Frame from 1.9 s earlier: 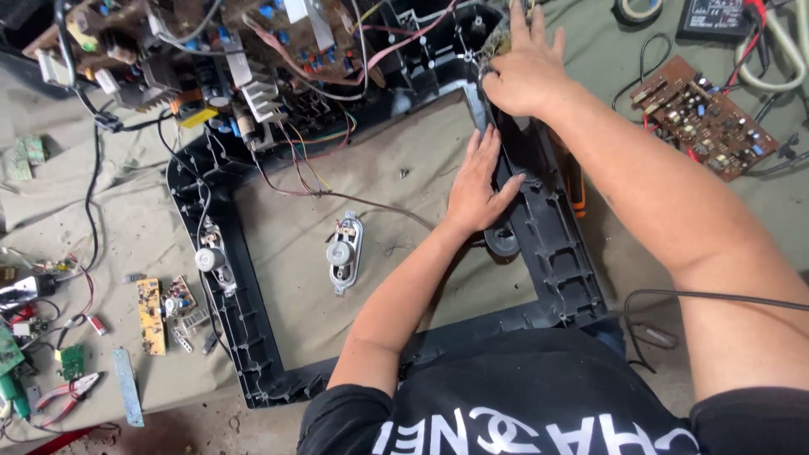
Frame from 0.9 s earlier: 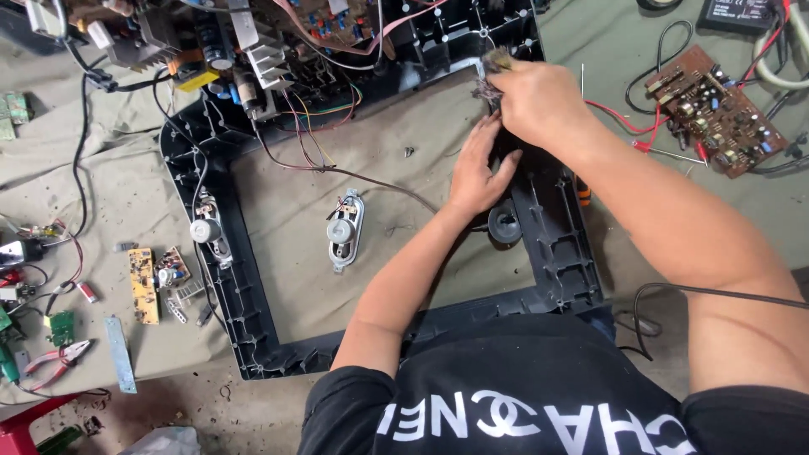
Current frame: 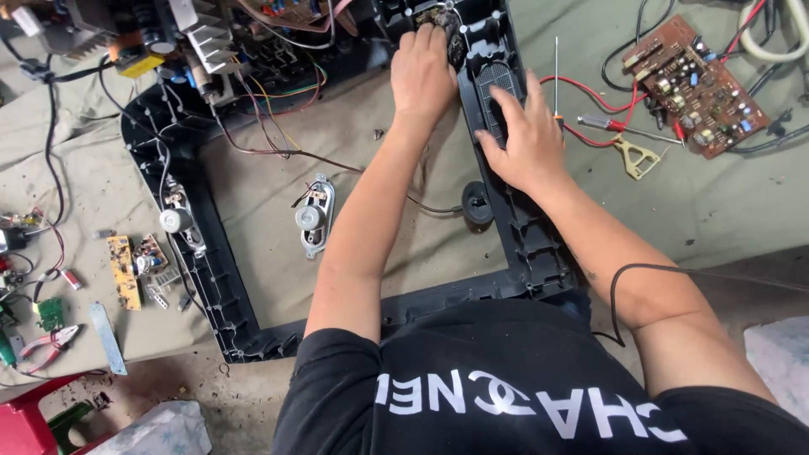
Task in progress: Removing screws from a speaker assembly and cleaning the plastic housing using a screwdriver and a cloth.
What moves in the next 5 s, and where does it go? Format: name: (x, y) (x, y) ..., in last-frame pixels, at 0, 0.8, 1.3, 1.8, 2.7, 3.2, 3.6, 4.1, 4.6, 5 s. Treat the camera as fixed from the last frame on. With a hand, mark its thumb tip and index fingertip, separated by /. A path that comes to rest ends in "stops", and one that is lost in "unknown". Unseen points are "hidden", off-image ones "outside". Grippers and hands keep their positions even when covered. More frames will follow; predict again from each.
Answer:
dirty crumpled cloth: (439, 25) (418, 45) (410, 44) (414, 41) (448, 48) (470, 110) (459, 79) (469, 105) (461, 83) (455, 72)
left hand: (440, 63)/(438, 32) (425, 79)/(413, 61) (416, 74)/(399, 39) (409, 78)/(406, 50) (439, 71)/(442, 52) (464, 136)/(464, 131) (450, 99)/(459, 67) (459, 127)/(463, 105) (467, 93)/(477, 88) (459, 70)/(453, 56)
right hand: (480, 133)/(493, 89) (480, 138)/(489, 104) (481, 137)/(491, 104) (481, 139)/(489, 104) (486, 131)/(492, 99) (494, 127)/(495, 85) (496, 116)/(507, 75) (500, 111)/(508, 74) (513, 98)/(522, 64) (507, 104)/(517, 69)

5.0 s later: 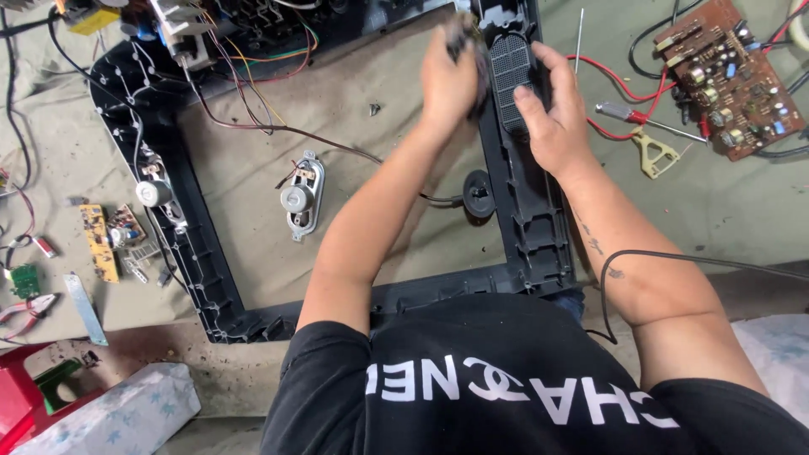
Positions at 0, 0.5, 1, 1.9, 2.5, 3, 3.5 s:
dirty crumpled cloth: (464, 44) (469, 55) (473, 77) (466, 59) (482, 114) (471, 102) hidden
left hand: (468, 43)/(462, 26) (470, 49)/(477, 37) (472, 76)/(478, 57) (466, 53)/(473, 66) (477, 110)/(483, 98) (462, 89)/(469, 71) (473, 129)/(473, 102)
right hand: (520, 90)/(535, 49) (508, 96)/(522, 55) (506, 100)/(518, 59) (505, 100)/(515, 61) (509, 96)/(518, 59) (470, 144)/(485, 91) unknown

